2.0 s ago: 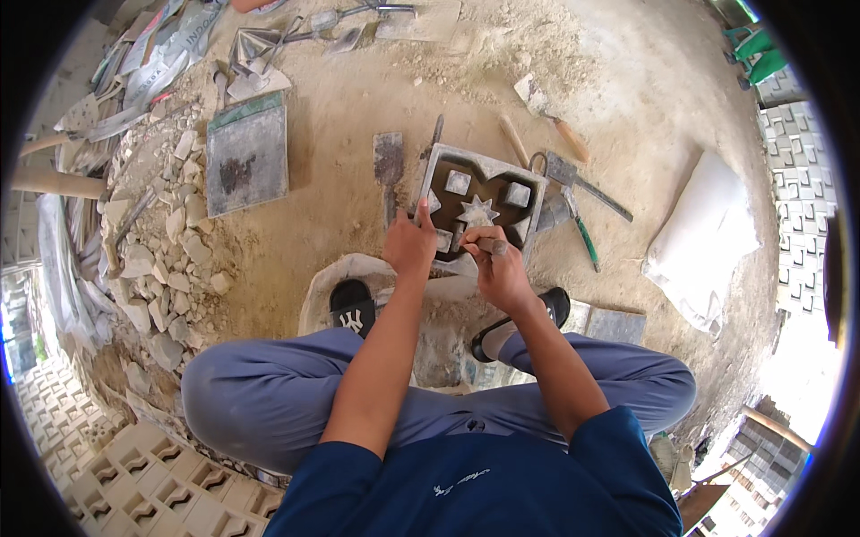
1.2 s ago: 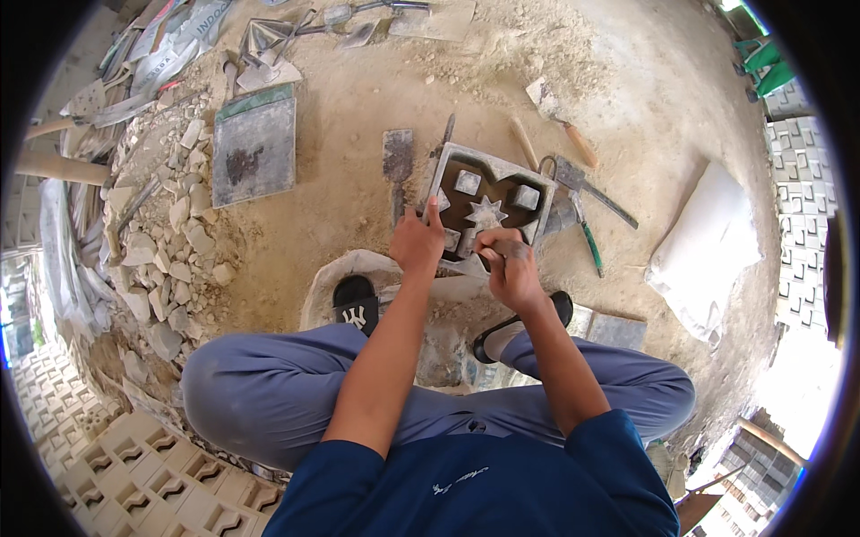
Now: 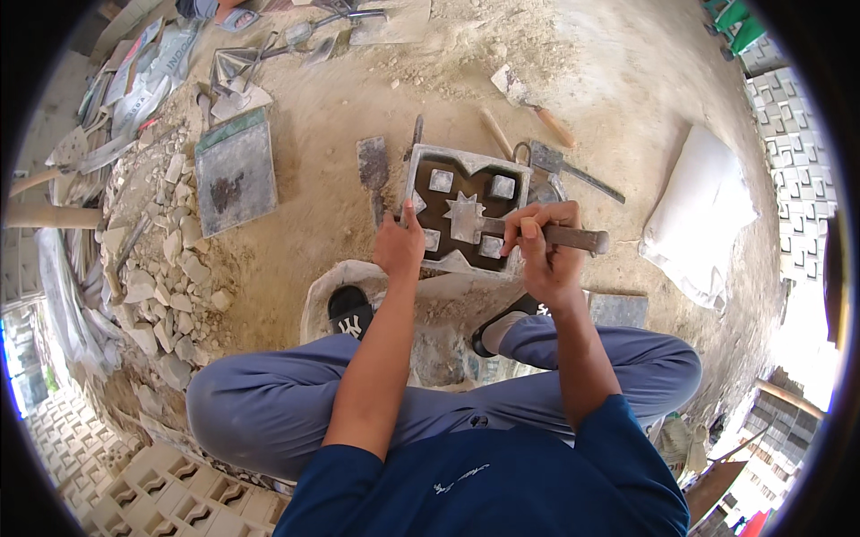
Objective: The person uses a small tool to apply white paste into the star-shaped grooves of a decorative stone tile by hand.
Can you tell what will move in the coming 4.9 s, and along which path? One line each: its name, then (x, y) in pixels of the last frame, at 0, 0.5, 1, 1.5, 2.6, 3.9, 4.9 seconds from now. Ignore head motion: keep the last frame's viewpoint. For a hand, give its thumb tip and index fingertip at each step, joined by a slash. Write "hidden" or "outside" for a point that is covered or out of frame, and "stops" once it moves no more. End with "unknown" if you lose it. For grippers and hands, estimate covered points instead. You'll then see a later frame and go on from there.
small T-headed metal tamping tool with brown handle: (527, 232) (526, 248) (500, 266) (502, 291) (554, 236) (517, 249) (520, 249)
left hand: (410, 202)/(391, 218) (409, 202)/(389, 218) (405, 204)/(385, 220) (404, 203)/(386, 222) (481, 260)/(422, 208) unknown
right hand: (515, 224)/(527, 221) (526, 251)/(527, 246) (494, 277)/(499, 265) (493, 295)/(497, 279) (564, 266)/(560, 245) (505, 260)/(514, 250) (502, 263)/(517, 254)

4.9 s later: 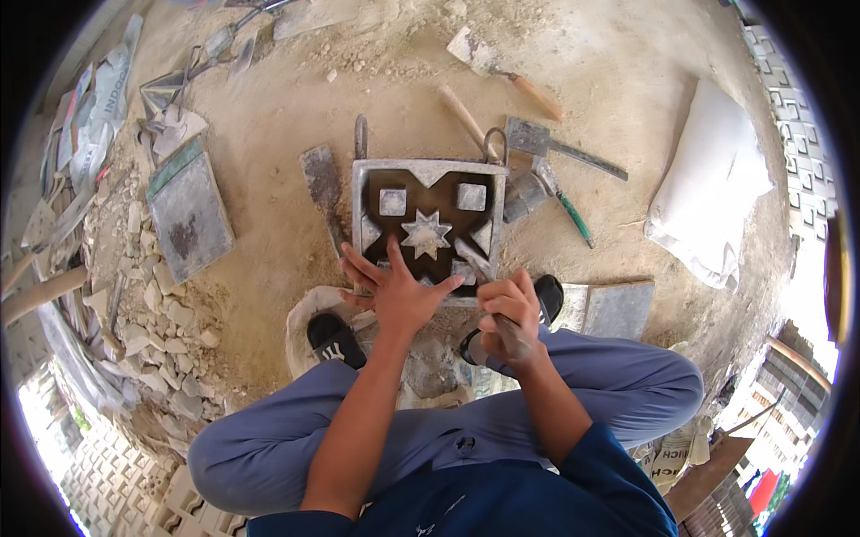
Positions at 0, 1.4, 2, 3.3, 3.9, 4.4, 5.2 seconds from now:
small T-headed metal tamping tool with brown handle: (493, 290) (499, 273) (488, 263) (476, 195) (499, 193) (486, 188) (479, 194)
right hand: (472, 307)/(488, 301) (486, 272)/(491, 269) (474, 266)/(480, 264) (456, 205)/(464, 193) (473, 180)/(474, 178) (478, 182)/(482, 180) (476, 199)/(477, 196)

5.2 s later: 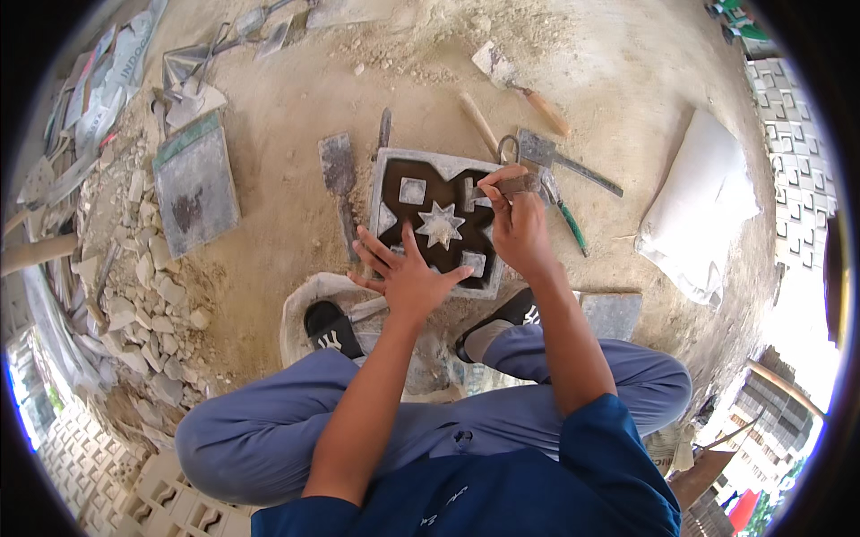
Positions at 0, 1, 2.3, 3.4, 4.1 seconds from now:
small T-headed metal tamping tool with brown handle: (499, 188) (497, 226) (510, 230) (521, 198) (493, 174)
right hand: (496, 193)/(498, 189) (486, 223)/(492, 218) (498, 229)/(501, 225) (505, 195)/(511, 193) (478, 178)/(486, 174)

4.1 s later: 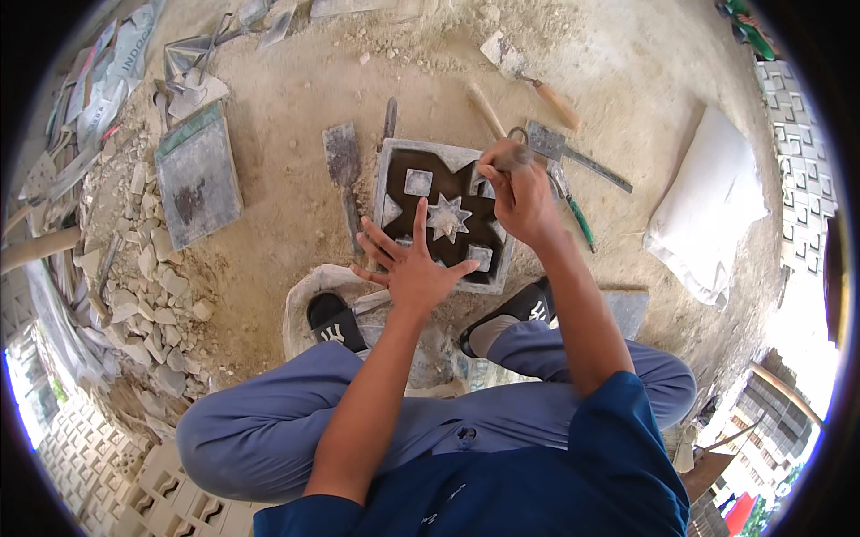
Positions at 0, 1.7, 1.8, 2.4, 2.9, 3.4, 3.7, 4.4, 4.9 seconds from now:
small T-headed metal tamping tool with brown handle: (497, 166) (483, 197) (494, 194) (566, 228) (497, 218) (508, 231) (516, 228) (505, 221) (500, 213)
right hand: (482, 170)/(490, 166) (530, 146)/(510, 192) (554, 154)/(523, 198) (701, 228)/(624, 249) (539, 215)/(524, 238) (572, 260)/(527, 258) (570, 246)/(527, 244) (583, 240)/(537, 247) (576, 219)/(527, 230)

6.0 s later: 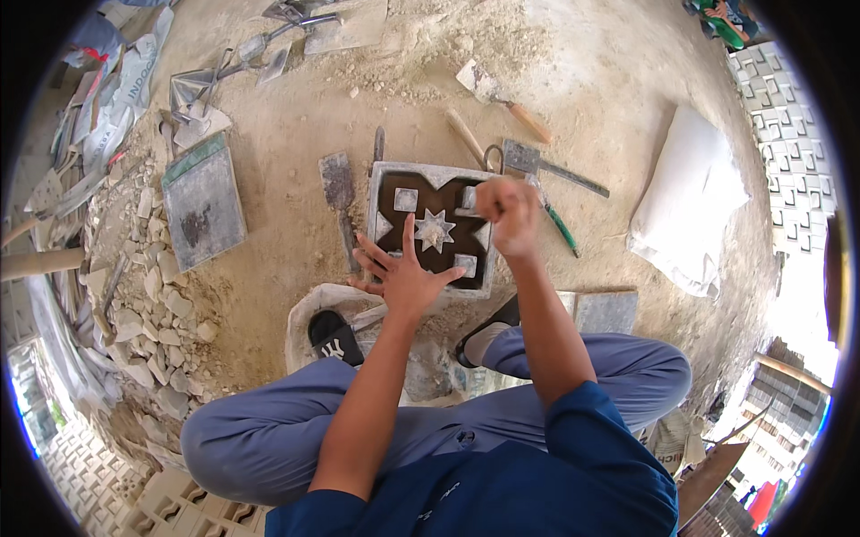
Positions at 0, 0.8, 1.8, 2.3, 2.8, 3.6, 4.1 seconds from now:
right hand: (500, 175)/(494, 214) (526, 191)/(524, 231) (515, 195)/(515, 226) (535, 195)/(510, 230) (492, 191)/(499, 223) (508, 200)/(499, 237) (475, 190)/(487, 228)

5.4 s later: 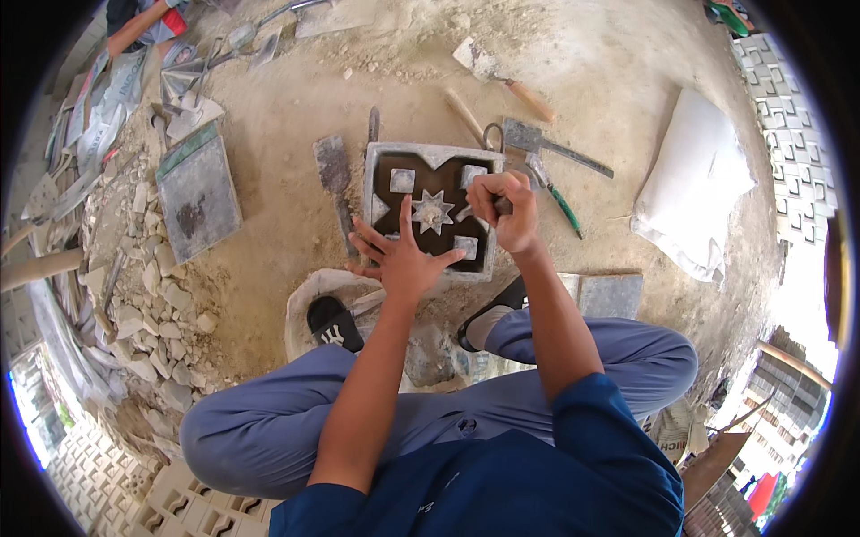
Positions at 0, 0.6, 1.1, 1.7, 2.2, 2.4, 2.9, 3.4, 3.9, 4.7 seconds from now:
small T-headed metal tamping tool with brown handle: (476, 209) (482, 211) (497, 208) (482, 184) (406, 156) (421, 159) (421, 159) (426, 151) (432, 157) (420, 173)
right hand: (527, 176)/(507, 221) (516, 195)/(519, 230) (553, 200)/(529, 232) (564, 166)/(534, 205) (430, 157)/(446, 186) (460, 147)/(464, 182) (437, 132)/(454, 165) (436, 96)/(449, 138) (454, 110)/(455, 155) (462, 138)/(443, 174)

